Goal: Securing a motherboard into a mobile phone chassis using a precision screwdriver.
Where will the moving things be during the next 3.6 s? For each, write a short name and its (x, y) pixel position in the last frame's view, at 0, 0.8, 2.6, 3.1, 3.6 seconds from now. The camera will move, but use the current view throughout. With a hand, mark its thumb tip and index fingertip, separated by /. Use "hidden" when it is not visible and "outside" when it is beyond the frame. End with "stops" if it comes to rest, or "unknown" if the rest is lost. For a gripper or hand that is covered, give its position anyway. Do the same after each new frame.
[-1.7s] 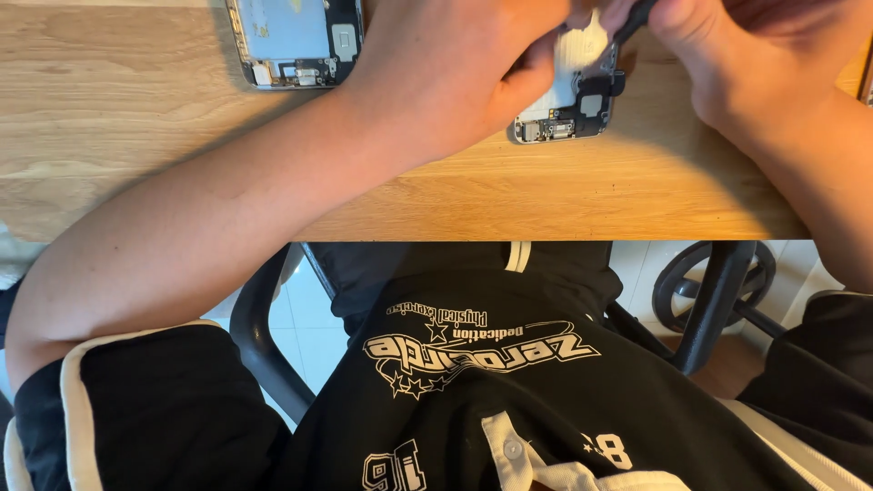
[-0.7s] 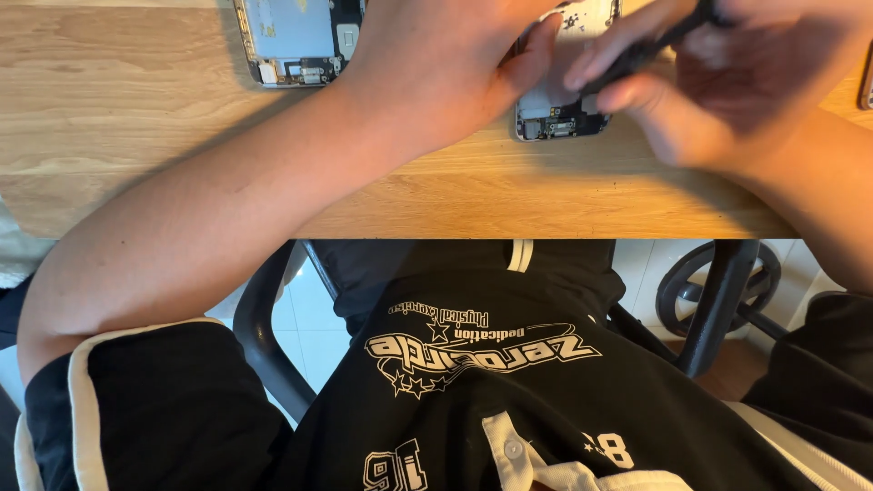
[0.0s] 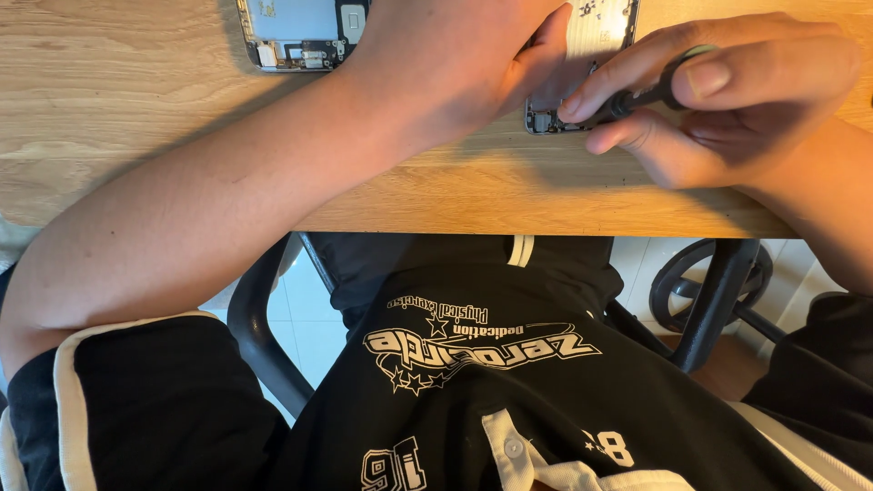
black precision screwdriver: (644, 97) (620, 137) (672, 28) (686, 32) (697, 35)
left hand: (546, 39)/(519, 62) (528, 58)/(505, 97) (541, 21)/(558, 27) (615, 57)/(588, 42) (548, 7)/(522, 27)
right hand: (607, 149)/(667, 71) (605, 182)/(669, 146) (645, 62)/outside unknown

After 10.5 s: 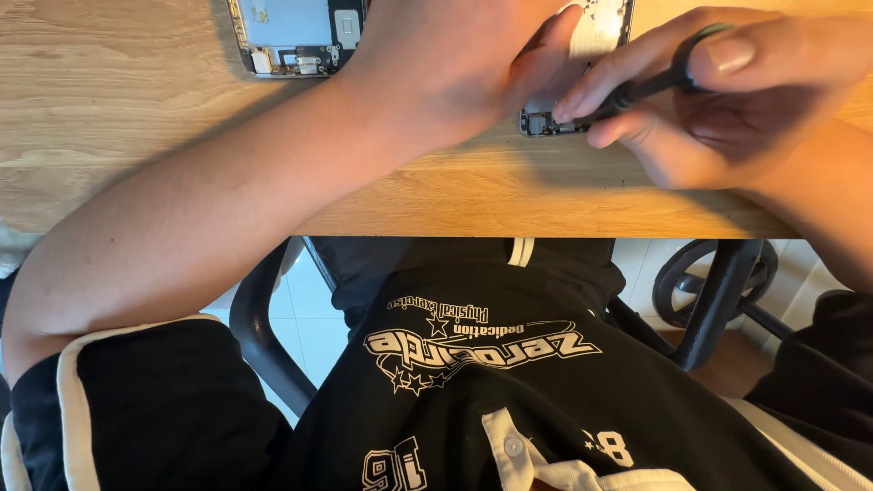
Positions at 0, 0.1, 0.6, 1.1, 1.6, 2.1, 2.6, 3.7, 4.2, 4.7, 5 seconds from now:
black precision screwdriver: (647, 87) (643, 91) (625, 131) (624, 149) (621, 137) (620, 132) (632, 150) (661, 56) (664, 70) (668, 86) (650, 100)
left hand: (557, 24)/(514, 53) (554, 35)/(512, 54) (498, 89)/(483, 116) (482, 87)/(481, 122) (488, 60)/(474, 91) (512, 45)/(478, 87) (487, 80)/(477, 120) (529, 26)/(495, 67) unknown
right hand: (604, 142)/(683, 44) (597, 138)/(696, 58) (608, 123)/(654, 127) (638, 187)/(650, 179) (569, 179)/(691, 137) (606, 158)/(673, 134) (651, 194)/(648, 177) (611, 85)/(623, 82) unknown

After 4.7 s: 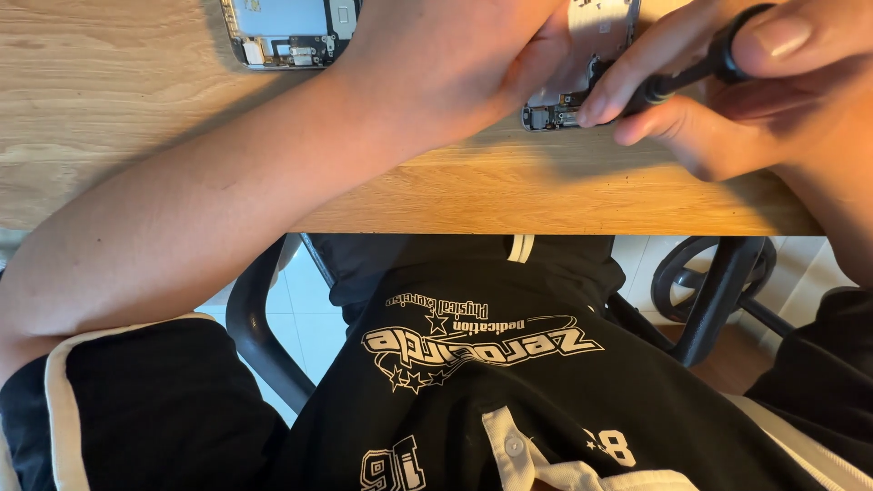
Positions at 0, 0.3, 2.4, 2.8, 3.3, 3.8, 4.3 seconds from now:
black precision screwdriver: (675, 82) (656, 96) (643, 185) (639, 146) (652, 147) (638, 103) (639, 110)
left hand: (527, 37)/(512, 76) (533, 38)/(512, 85) outside/(511, 23) (481, 34)/(474, 69) (511, 32)/(478, 76) (529, 22)/(481, 66) (534, 18)/(484, 66)
right hand: (645, 134)/(754, 41) (626, 148)/(707, 65) (652, 228)/(644, 218) (649, 173)/(671, 171) (670, 178)/(657, 166) (671, 112)/(586, 117) (671, 139)/(628, 129)

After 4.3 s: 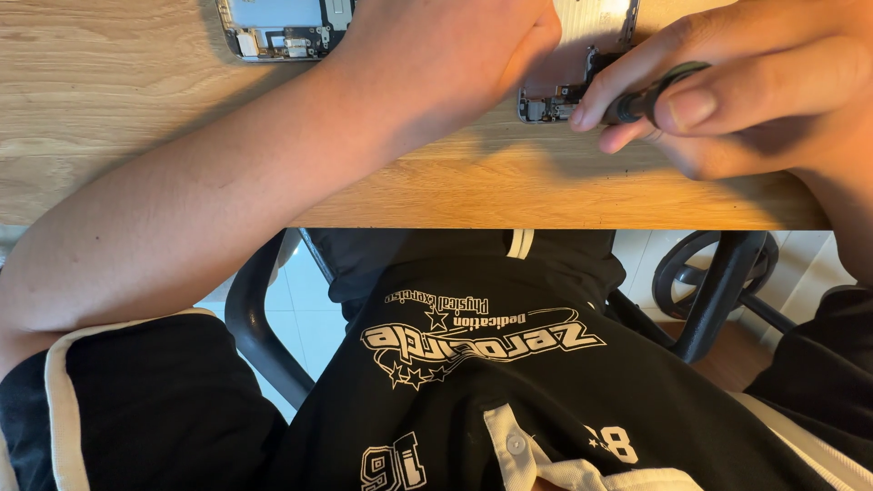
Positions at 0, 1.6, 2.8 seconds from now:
black precision screwdriver: (641, 104) (631, 102) (645, 71)
left hand: (535, 11)/(484, 60) (508, 50)/(481, 58) (493, 52)/(474, 80)
right hand: (673, 133)/(630, 123) (634, 126)/(658, 99) (617, 117)/(688, 34)

